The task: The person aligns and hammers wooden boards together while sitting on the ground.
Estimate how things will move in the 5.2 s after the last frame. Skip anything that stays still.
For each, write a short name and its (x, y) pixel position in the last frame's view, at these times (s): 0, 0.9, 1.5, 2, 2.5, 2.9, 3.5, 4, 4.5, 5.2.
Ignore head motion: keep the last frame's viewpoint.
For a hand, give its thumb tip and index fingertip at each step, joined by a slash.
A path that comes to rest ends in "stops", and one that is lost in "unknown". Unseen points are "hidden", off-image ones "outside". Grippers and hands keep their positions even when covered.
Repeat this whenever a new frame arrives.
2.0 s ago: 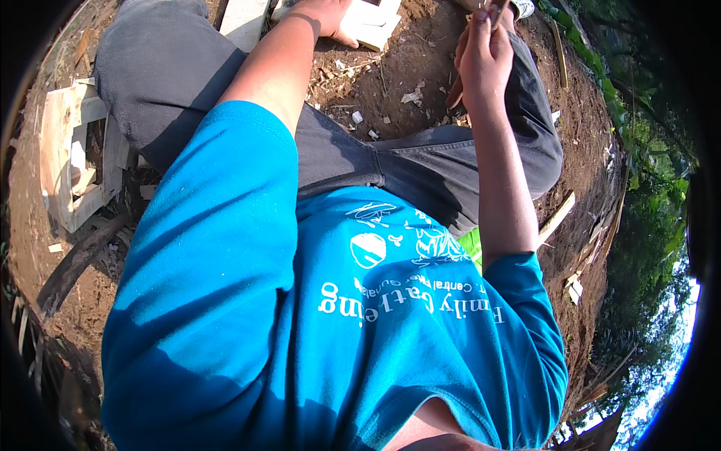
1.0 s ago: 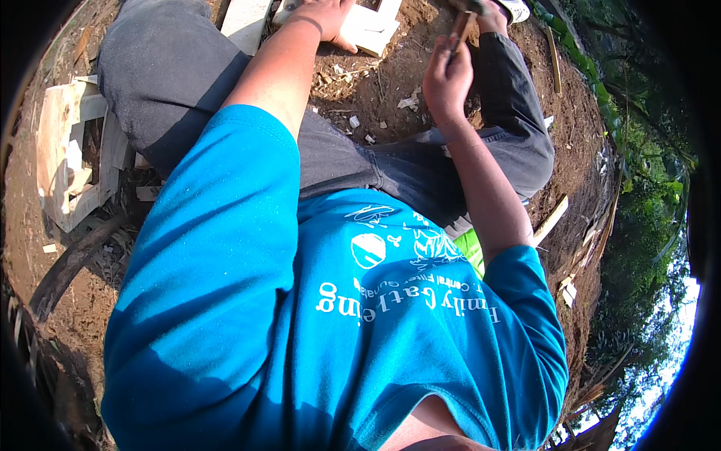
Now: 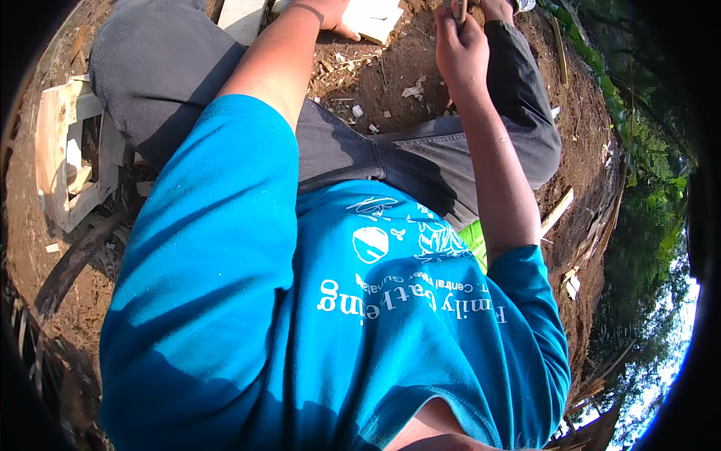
hammer with wooden handle: (460, 14) (538, 18) (430, 42) (490, 21) (532, 20) (497, 22) (416, 35) (432, 19) (508, 20) (420, 34)
right hand: (442, 11)/(438, 31) (495, 3)/(480, 16) (419, 48)/(430, 61) (470, 19)/(461, 36) (528, 21)/(497, 31) (484, 25)/(460, 37) (414, 39)/(412, 55) (427, 28)/(423, 45) (505, 24)/(472, 34) (415, 43)/(423, 56)

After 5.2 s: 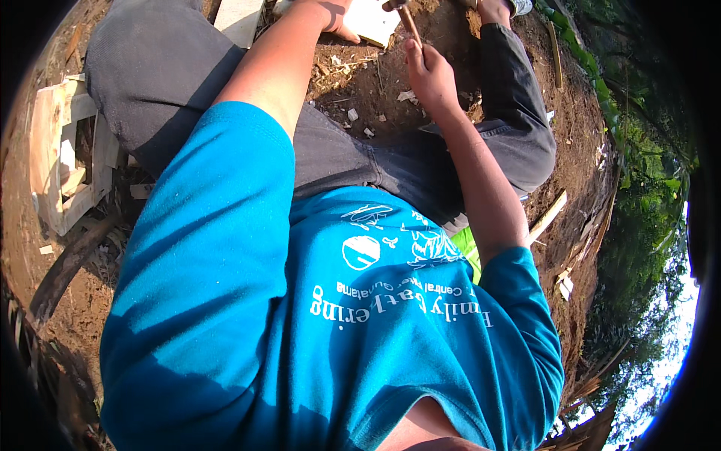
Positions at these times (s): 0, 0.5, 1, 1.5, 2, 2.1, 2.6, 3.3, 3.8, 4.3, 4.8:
hammer with wooden handle: (413, 36) (483, 23) (449, 33) (407, 37) (459, 32) (460, 43) (409, 50) (448, 101) stops
wooden board with two nailed battens: (351, 23) (352, 23) (363, 16) (363, 12) (365, 14) (380, 14) (363, 13) (464, 87) (496, 145) (491, 127) (454, 92)
right hand: (409, 45)/(416, 58) (473, 24)/(449, 39) (429, 36)/(424, 51) (397, 46)/(403, 61) (431, 29)/(423, 51) (430, 44)/(424, 59) (394, 54)/(402, 65) (463, 17)/(422, 9) (480, 16)/(431, 4) (475, 18)/(429, 10) (462, 18)/(430, 13)

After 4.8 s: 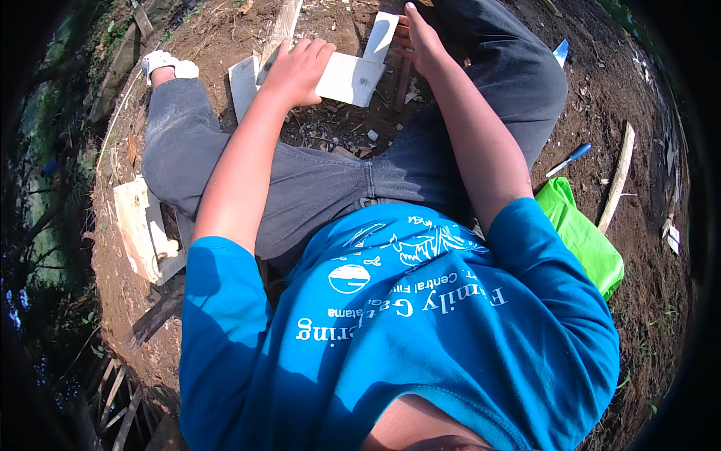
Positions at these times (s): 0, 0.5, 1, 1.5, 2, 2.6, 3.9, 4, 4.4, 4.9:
wooden board with two nailed battens: (336, 77) (306, 87) (302, 95) (302, 95) (307, 92) (312, 94) (285, 89) (281, 89) (286, 76) (297, 50)
plain pale wooden board: (242, 87) (242, 87) (248, 88) (344, 34) (354, 56) (345, 62) (325, 78) (321, 79) (322, 74) (326, 71)
left hand: (314, 89)/(332, 47) (284, 98)/(311, 52) (273, 91)/(248, 96) (348, 44)/(327, 43) (307, 58)/(281, 47) (327, 67)/(279, 42) (299, 71)/(260, 49) (296, 70)/(263, 49) (308, 46)/(288, 29) (312, 57)/(303, 27)
right hand: (410, 5)/(390, 18) (401, 39)/(404, 45) (387, 39)/(388, 48) (363, 31)/(362, 33) (373, 49)/(374, 50) (364, 54)/(368, 48) (336, 85)/(348, 78) (333, 86)/(342, 81) (331, 87)/(338, 89) (333, 83)/(340, 88)

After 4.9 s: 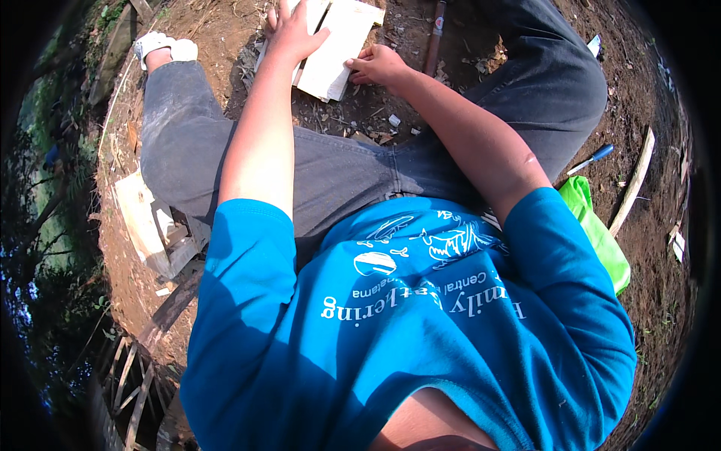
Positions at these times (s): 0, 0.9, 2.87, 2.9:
plain pale wooden board: (337, 50) (331, 39) outside outside
left hand: (319, 33)/(306, 1) (325, 82)/(303, 45) outside outside
right hand: (344, 61)/(351, 65) (327, 65)/(339, 65) (552, 6)/(555, 8) (553, 8)/(557, 9)

